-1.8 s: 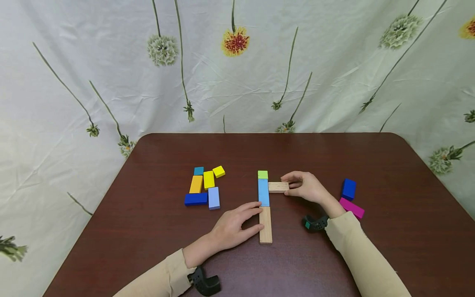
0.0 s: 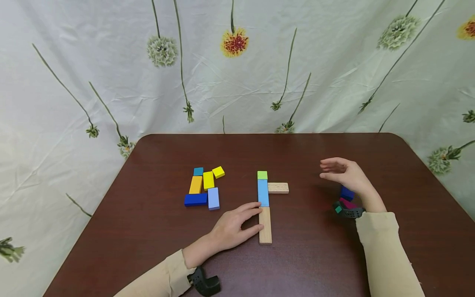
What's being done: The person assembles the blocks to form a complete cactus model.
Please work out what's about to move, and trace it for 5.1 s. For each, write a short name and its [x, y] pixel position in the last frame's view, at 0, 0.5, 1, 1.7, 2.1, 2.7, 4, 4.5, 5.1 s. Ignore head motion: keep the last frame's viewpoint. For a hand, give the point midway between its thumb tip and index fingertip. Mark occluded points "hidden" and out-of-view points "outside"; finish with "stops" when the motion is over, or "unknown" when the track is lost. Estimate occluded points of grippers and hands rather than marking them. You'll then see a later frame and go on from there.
dark blue block: [347, 193] [347, 193] [347, 193] [348, 189] [347, 187] [345, 181] [299, 173] [294, 171] [291, 170]
right hand: [311, 168] [329, 170] [336, 178] [339, 184] [337, 185] [334, 178] [289, 170] [283, 167] [285, 165]

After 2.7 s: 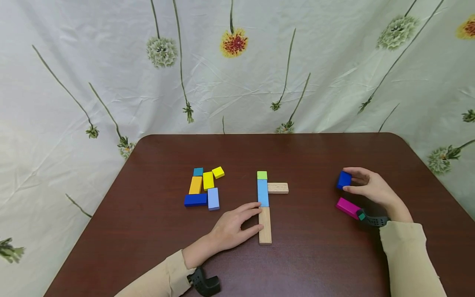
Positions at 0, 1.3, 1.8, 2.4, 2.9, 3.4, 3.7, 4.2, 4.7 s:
dark blue block: [344, 181] [298, 173] [294, 171] [291, 170] [284, 171] stops
right hand: [334, 178] [289, 170] [283, 167] [285, 165] [278, 167] stops

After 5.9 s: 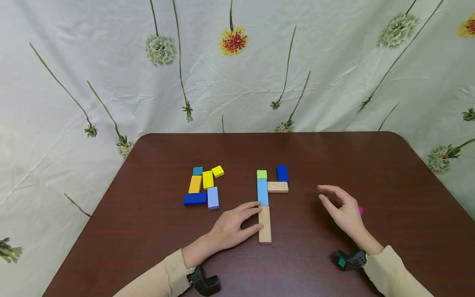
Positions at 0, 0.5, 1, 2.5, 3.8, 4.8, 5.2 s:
magenta block: [361, 210] [361, 210] [349, 204] [327, 188] [303, 172] [301, 169] [296, 162]
right hand: [310, 192] [328, 192] [330, 197] [309, 183] [292, 167] [291, 168] [286, 163]

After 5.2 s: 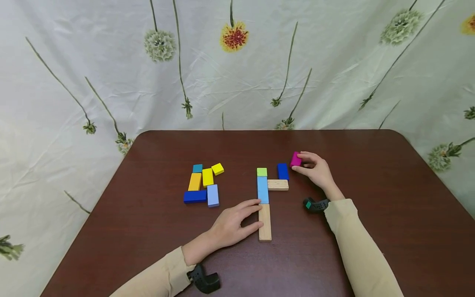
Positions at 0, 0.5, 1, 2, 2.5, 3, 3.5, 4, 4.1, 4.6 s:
magenta block: [296, 160] [290, 154] [287, 154] [280, 156] stops
left hand: [253, 214] [253, 214] [253, 214] [253, 214] [253, 214] [253, 214] [242, 206] [218, 194] [215, 194] [210, 196]
right hand: [286, 161] [280, 155] [278, 154] [272, 156] [273, 155] [281, 151] [281, 160] [280, 171] [278, 175] [269, 194]

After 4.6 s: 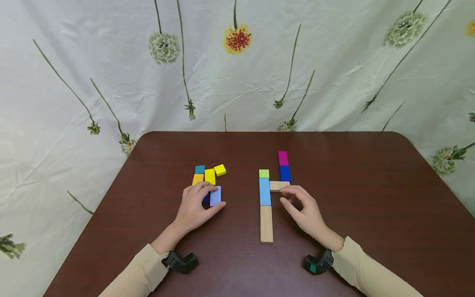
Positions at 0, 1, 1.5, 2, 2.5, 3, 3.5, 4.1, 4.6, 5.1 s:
pale periwinkle block: [215, 196] [219, 195] [231, 183] [242, 169] [246, 162] [253, 157] [259, 158] [262, 162] stops
left hand: [213, 197] [213, 196] [224, 186] [235, 170] [239, 162] [247, 159] [253, 160] stops
right hand: [271, 195] [260, 213] stops

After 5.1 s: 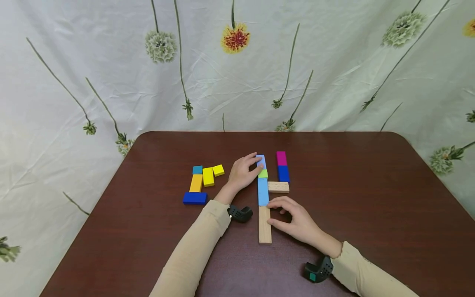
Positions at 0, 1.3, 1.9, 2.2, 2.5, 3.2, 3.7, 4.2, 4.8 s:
left hand: [253, 162] [243, 155] [219, 154] [209, 158] [197, 158] [187, 170] [188, 179] stops

